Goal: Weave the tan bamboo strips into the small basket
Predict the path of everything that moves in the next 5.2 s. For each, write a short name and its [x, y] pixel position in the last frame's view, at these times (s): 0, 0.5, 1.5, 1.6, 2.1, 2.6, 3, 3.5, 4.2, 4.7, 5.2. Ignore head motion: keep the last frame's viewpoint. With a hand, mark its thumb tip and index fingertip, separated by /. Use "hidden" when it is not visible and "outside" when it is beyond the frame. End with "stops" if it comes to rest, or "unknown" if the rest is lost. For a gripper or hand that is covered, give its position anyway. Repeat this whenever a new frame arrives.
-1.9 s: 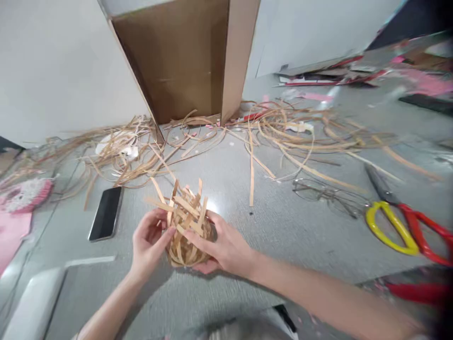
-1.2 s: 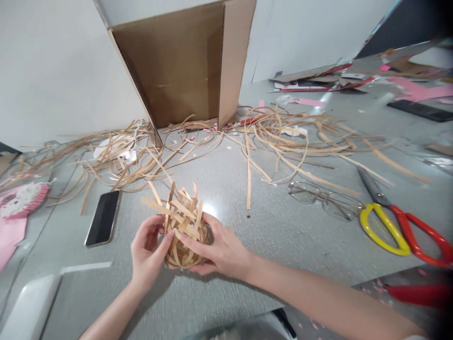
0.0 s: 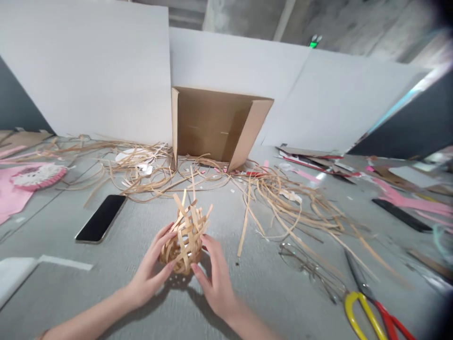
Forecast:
small woven bamboo basket: [183, 242] [182, 247] [187, 241] [187, 242] [189, 248] [191, 253] [190, 258] [197, 233] [205, 183] [199, 194] [207, 192]
left hand: [173, 260]/[177, 235] [172, 252]/[179, 232] [178, 251]/[177, 233] [177, 251]/[176, 232] [176, 259]/[182, 240] [175, 259]/[183, 240] [173, 261]/[182, 243] [189, 216]/[194, 206] [202, 166]/[200, 165] [202, 167]/[205, 167] [209, 172]/[209, 171]
right hand: [196, 264]/[200, 237] [199, 266]/[198, 243] [206, 255]/[200, 235] [206, 256]/[200, 236] [208, 250]/[209, 230] [206, 252]/[212, 232] [210, 250]/[210, 235] [210, 226]/[204, 216] [219, 175]/[208, 169] [220, 177]/[213, 166] [214, 178]/[209, 168]

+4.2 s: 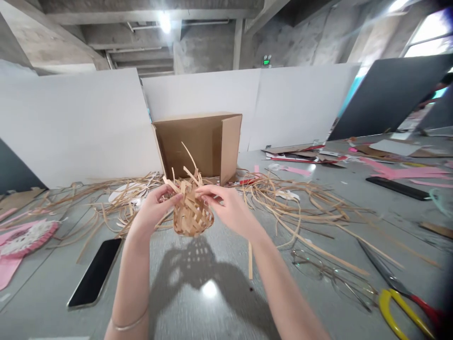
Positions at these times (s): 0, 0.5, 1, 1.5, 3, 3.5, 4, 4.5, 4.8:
small woven bamboo basket: [192, 210] [187, 223] [194, 219] [194, 219] [191, 227] [194, 228] [192, 232] [194, 216] [192, 216]
left hand: [185, 194]/[185, 192] [185, 195]/[190, 193] [192, 198]/[194, 196] [197, 201]/[195, 200] [198, 201]/[196, 197] [195, 204]/[194, 204] [200, 201]/[203, 203] [185, 191]/[186, 187] [183, 190]/[184, 186]
right hand: [203, 198]/[191, 195] [204, 200]/[195, 191] [198, 203]/[191, 195] [199, 203]/[195, 205] [202, 204]/[201, 209] [202, 203]/[198, 208] [198, 207]/[203, 220] [217, 194]/[210, 204] [212, 198]/[206, 205]

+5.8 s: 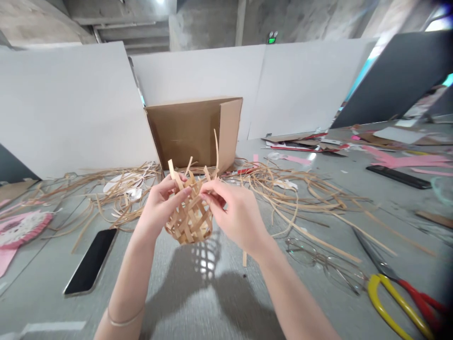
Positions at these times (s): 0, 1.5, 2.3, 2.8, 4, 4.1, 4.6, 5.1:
small woven bamboo basket: [190, 214] [198, 180] [193, 200] [190, 231] [192, 237] stops
left hand: [193, 188]/[194, 193] [170, 170]/[164, 157] [191, 191]/[186, 177] [183, 238]/[177, 221] [197, 253]/[185, 229] [197, 253]/[185, 229] [190, 248]/[185, 228] [190, 248]/[183, 230]
right hand: [204, 194]/[200, 199] [214, 166]/[212, 162] [204, 186]/[202, 177] [189, 254]/[201, 217] [200, 258]/[201, 230] [200, 259]/[201, 230] [200, 260]/[199, 234] [199, 260]/[197, 235]

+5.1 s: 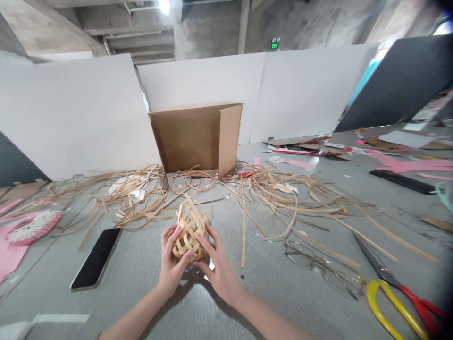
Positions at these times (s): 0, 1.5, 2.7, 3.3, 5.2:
left hand: [189, 247]/[183, 230] [173, 238]/[174, 228] [180, 241]/[182, 226] [182, 236]/[189, 219] [183, 241]/[175, 218]
right hand: [197, 259]/[195, 235] [196, 261]/[206, 226] [194, 268]/[202, 225] [190, 278]/[196, 230] [200, 251]/[216, 219]

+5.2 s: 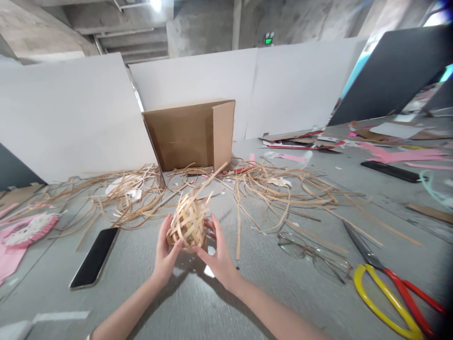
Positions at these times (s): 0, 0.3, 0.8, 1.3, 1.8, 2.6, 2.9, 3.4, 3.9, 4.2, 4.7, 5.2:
small woven bamboo basket: [188, 225] [188, 224] [187, 225] [188, 225] [190, 224] [195, 229] [191, 234] [193, 235] [186, 236] [184, 235] [189, 235] [191, 244]
left hand: [179, 237]/[170, 215] [182, 239]/[173, 219] [180, 238]/[174, 219] [184, 240]/[175, 220] [185, 238]/[178, 219] [196, 251]/[191, 233] [178, 240]/[171, 220] [191, 250]/[179, 221] [178, 233]/[176, 216] [183, 230]/[180, 214] [188, 225]/[190, 210] [185, 228]/[190, 223]
right hand: [195, 245]/[211, 214] [198, 243]/[206, 217] [200, 244]/[205, 220] [203, 239]/[204, 219] [204, 236]/[204, 218] [200, 240]/[203, 216] [198, 242]/[204, 217] [198, 245]/[204, 216] [191, 244]/[202, 210] [192, 230]/[185, 212] [193, 230]/[187, 216] [188, 237]/[187, 228]

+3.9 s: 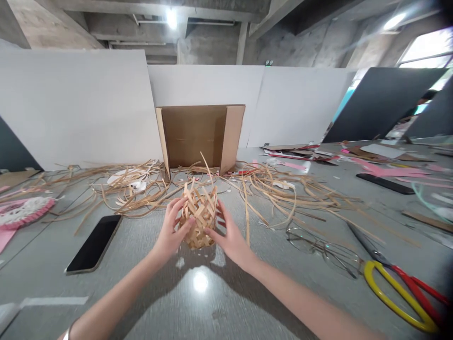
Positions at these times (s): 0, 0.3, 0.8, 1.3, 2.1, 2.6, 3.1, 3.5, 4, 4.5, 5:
small woven bamboo basket: [199, 221] [198, 218] [204, 218] [206, 227] [211, 222] [209, 224] [211, 220] [207, 215] [205, 216] [207, 219] [207, 219]
left hand: [192, 216]/[189, 201] [197, 214]/[193, 199] [205, 207]/[205, 194] [201, 210]/[205, 207] [204, 211]/[198, 217] [203, 210]/[198, 215] [209, 215]/[209, 216] [199, 205]/[199, 207] [200, 207]/[200, 205] [206, 212]/[204, 210] [205, 210]/[204, 210]
right hand: [204, 228]/[214, 198] [206, 214]/[201, 195] [208, 214]/[203, 199] [203, 220]/[202, 211] [210, 210]/[206, 209] [210, 211]/[208, 210] [208, 213]/[199, 208] [223, 198]/[217, 203] [210, 210]/[201, 207] [208, 215]/[203, 211] [212, 214]/[205, 216]

